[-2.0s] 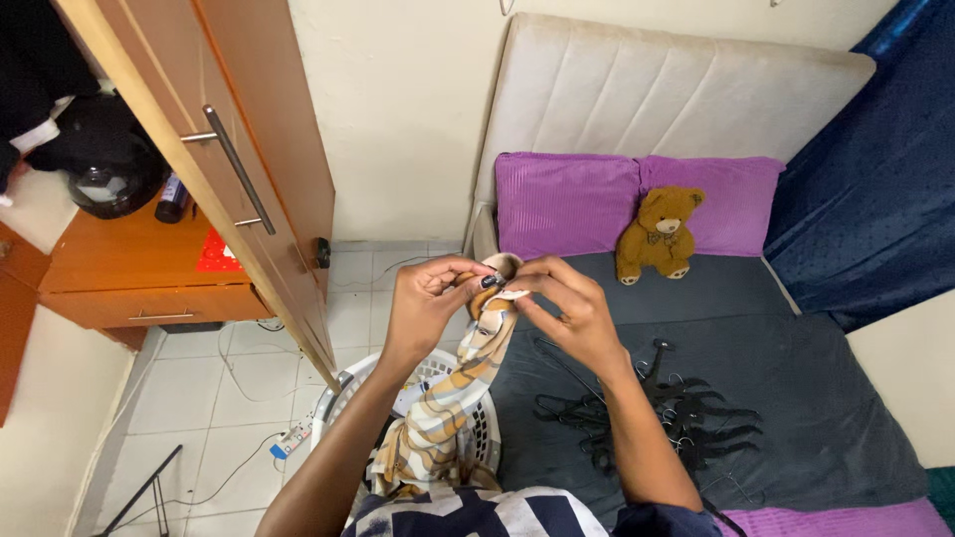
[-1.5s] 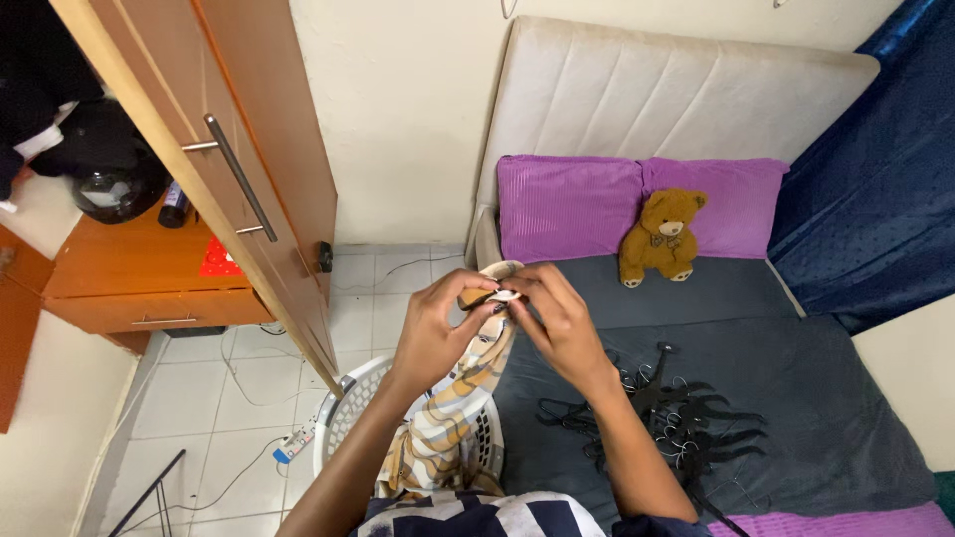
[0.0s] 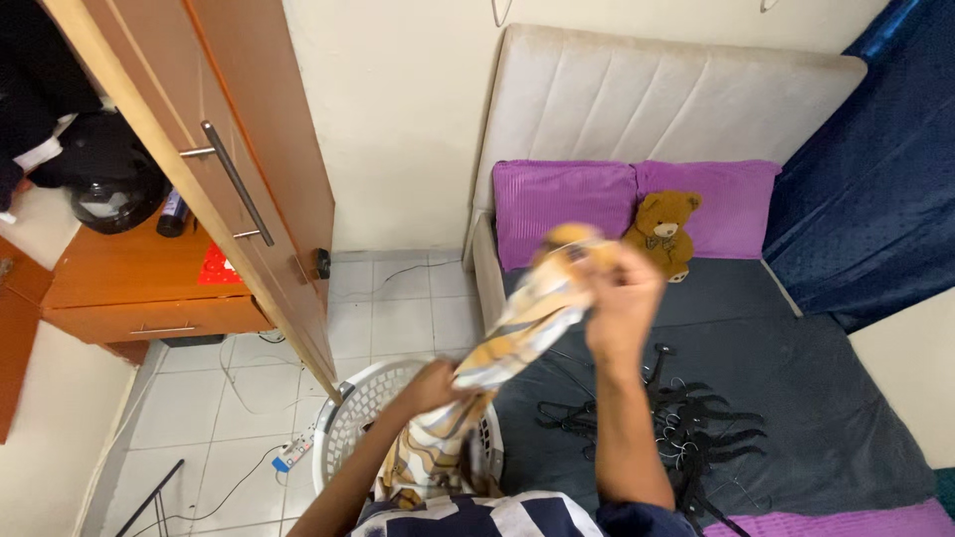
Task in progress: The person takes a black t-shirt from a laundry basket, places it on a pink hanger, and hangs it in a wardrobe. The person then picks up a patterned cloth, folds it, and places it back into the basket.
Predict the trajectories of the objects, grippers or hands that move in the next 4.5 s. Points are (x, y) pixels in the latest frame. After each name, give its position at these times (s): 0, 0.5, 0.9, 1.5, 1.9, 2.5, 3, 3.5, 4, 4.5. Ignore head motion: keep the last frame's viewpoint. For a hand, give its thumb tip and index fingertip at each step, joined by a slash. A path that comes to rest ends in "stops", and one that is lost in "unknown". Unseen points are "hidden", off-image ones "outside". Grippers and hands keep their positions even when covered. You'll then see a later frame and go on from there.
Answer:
yellow and white plaid shirt: (455, 403) (425, 381) (456, 349) (447, 380) (463, 384) (426, 385) (482, 399) (483, 365) (454, 403) (444, 402)
left hand: (480, 392)/(471, 373) (449, 312)/(451, 303) (426, 374)/(430, 308) (449, 313)/(450, 305) (410, 316)/(406, 308) (403, 349)/(418, 359) (389, 355)/(406, 348) (481, 405)/(499, 399) (441, 314)/(425, 276) (425, 324)/(423, 318)
right hand: (579, 260)/(584, 252) (482, 309)/(512, 224) (489, 261)/(485, 244) (447, 333)/(446, 279) (500, 290)/(513, 265) (465, 317)/(452, 304) (523, 364)/(508, 346) (507, 286)/(488, 284) (450, 323)/(443, 320) (476, 307)/(479, 291)

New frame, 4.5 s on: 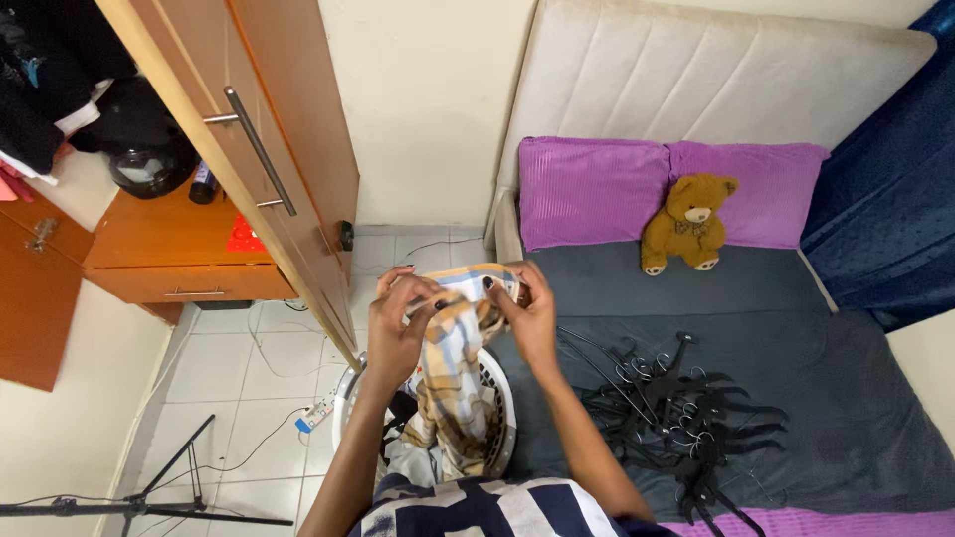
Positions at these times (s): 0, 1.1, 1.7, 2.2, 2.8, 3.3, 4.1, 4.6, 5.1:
yellow and white plaid shirt: (452, 380) (444, 411) (450, 421) (455, 421) (448, 418) stops
left hand: (437, 302)/(435, 296) (442, 335)/(440, 319) (449, 336)/(452, 330) (448, 340)/(452, 329) (452, 348)/(455, 333) (438, 334)/(443, 332) (455, 341)/(459, 338) (452, 331)/(457, 328) (449, 338)/(453, 327)
right hand: (490, 288)/(493, 273) (468, 317)/(479, 319) (474, 330)/(474, 326) (473, 334)/(473, 329) (467, 336)/(469, 322) (463, 339)/(448, 326) (489, 349)/(471, 334) (472, 336)/(468, 327) (466, 333)/(460, 311)

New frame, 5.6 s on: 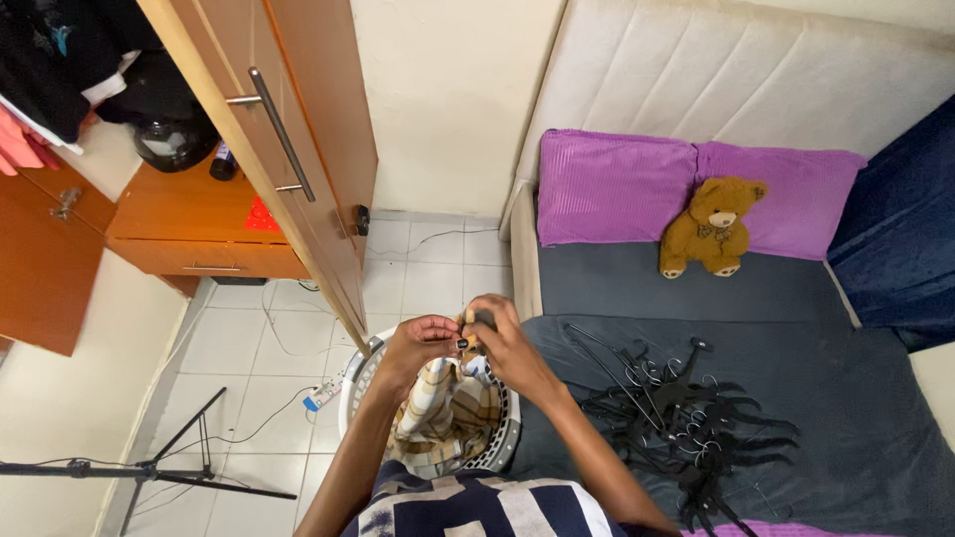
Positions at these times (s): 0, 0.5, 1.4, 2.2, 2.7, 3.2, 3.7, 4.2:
yellow and white plaid shirt: (448, 409) (444, 411) (460, 416) (468, 395) (467, 410) (462, 405) (464, 418) (470, 409)
left hand: (457, 345)/(458, 330) (454, 351)/(461, 337) (465, 333)/(465, 326) (445, 308)/(438, 305) (458, 319)/(455, 320) (449, 327)/(447, 318) (455, 338)/(457, 330) (457, 333)/(455, 324)
right hand: (477, 342)/(466, 332) (469, 364)/(472, 348) (491, 329)/(479, 327) (475, 334)/(493, 319) (478, 336)/(483, 334) (479, 342)/(481, 338) (477, 340)/(480, 338) (494, 330)/(493, 328)

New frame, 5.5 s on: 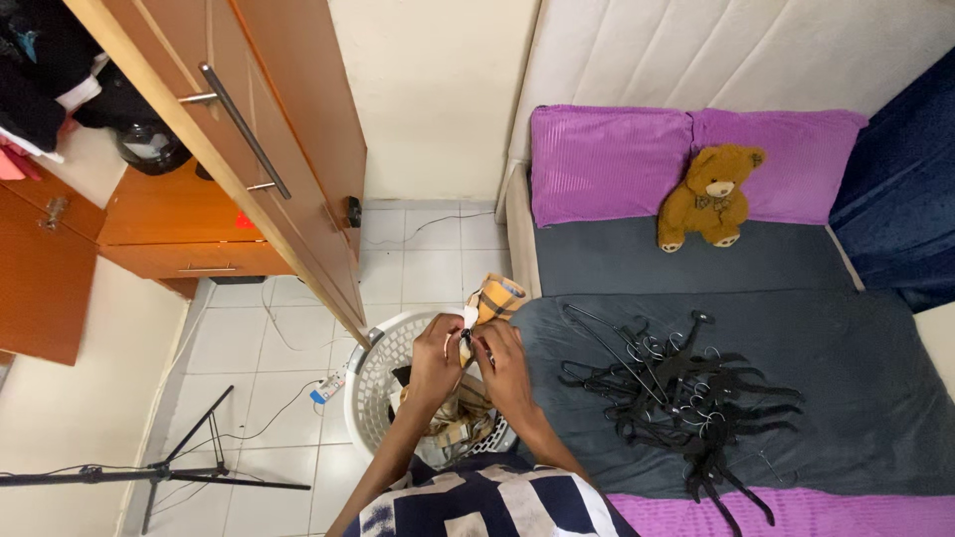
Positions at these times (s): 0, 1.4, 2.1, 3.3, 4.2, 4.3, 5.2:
left hand: (456, 332)/(460, 325) (484, 349)/(480, 342) (477, 345)/(484, 329) (463, 338)/(466, 329) (475, 346)/(476, 336) (475, 347)/(477, 336) (484, 356)/(486, 343)
right hand: (474, 340)/(476, 336) (499, 337)/(497, 335) (516, 328)/(505, 313) (480, 344)/(483, 324) (491, 350)/(489, 339) (493, 350)/(492, 338) (504, 354)/(502, 345)

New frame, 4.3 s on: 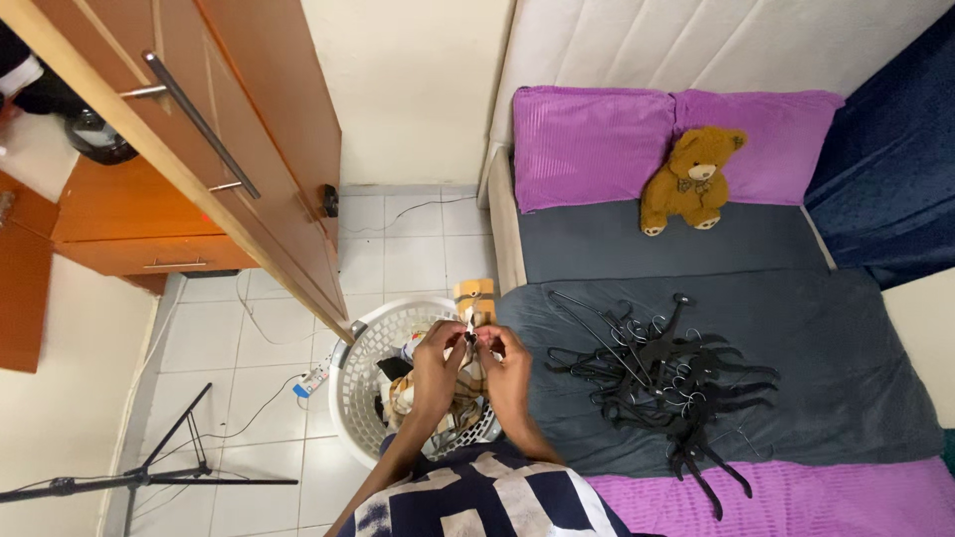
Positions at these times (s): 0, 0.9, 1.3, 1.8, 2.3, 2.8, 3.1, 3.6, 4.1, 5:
yellow and white plaid shirt: (463, 395) (468, 397) (459, 397) (462, 394) (467, 398) (471, 392) (481, 384) (483, 380) (462, 390) (466, 394)
left hand: (463, 340)/(464, 330) (471, 349)/(473, 336) (469, 353)/(467, 335) (472, 354)/(474, 343) (474, 345)/(479, 335) (485, 349)/(486, 342) (483, 353)/(487, 343) (487, 349)/(487, 337) (481, 334)/(487, 331) (469, 338)/(473, 324)
right hand: (481, 342)/(480, 331) (492, 347)/(490, 338) (490, 349)/(487, 345) (493, 351)/(490, 344) (502, 337)/(493, 323) (506, 350)/(503, 339) (509, 347)/(508, 343) (512, 342)/(502, 329) (504, 341)/(496, 338) (485, 332)/(487, 326)

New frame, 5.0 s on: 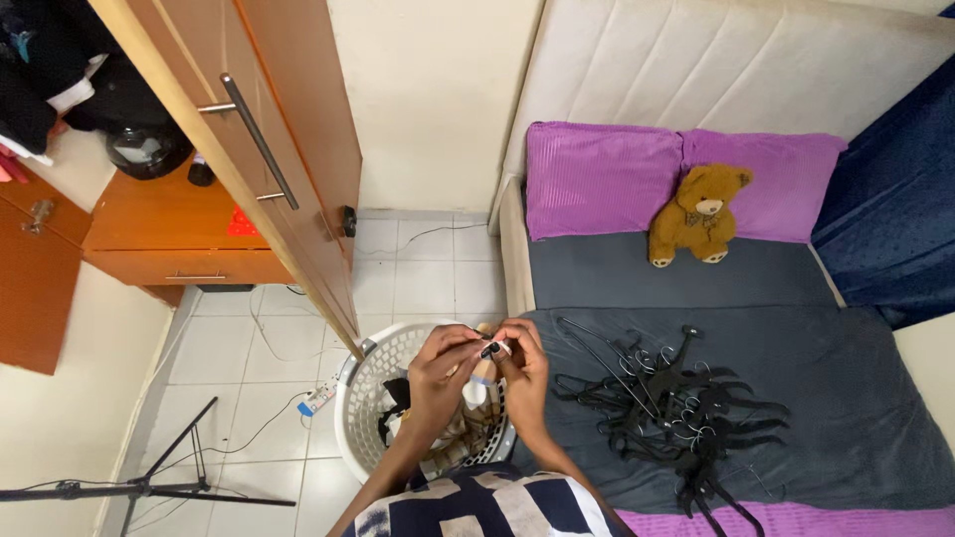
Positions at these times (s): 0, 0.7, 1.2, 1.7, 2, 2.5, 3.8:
yellow and white plaid shirt: (473, 409) (455, 422) (469, 421) (471, 387) (467, 354) (458, 324) (450, 351)
left hand: (477, 353)/(481, 339) (452, 376)/(476, 364) (466, 372)/(473, 359) (473, 344)/(471, 324) (444, 343)/(439, 346) (457, 245)/(468, 238) (359, 258)/(367, 244)
right hand: (492, 349)/(495, 342) (491, 354)/(485, 349) (486, 359)/(464, 362) (512, 320)/(503, 302) (600, 267)/(597, 237) (478, 362)/(487, 340) (565, 284)/(559, 262)

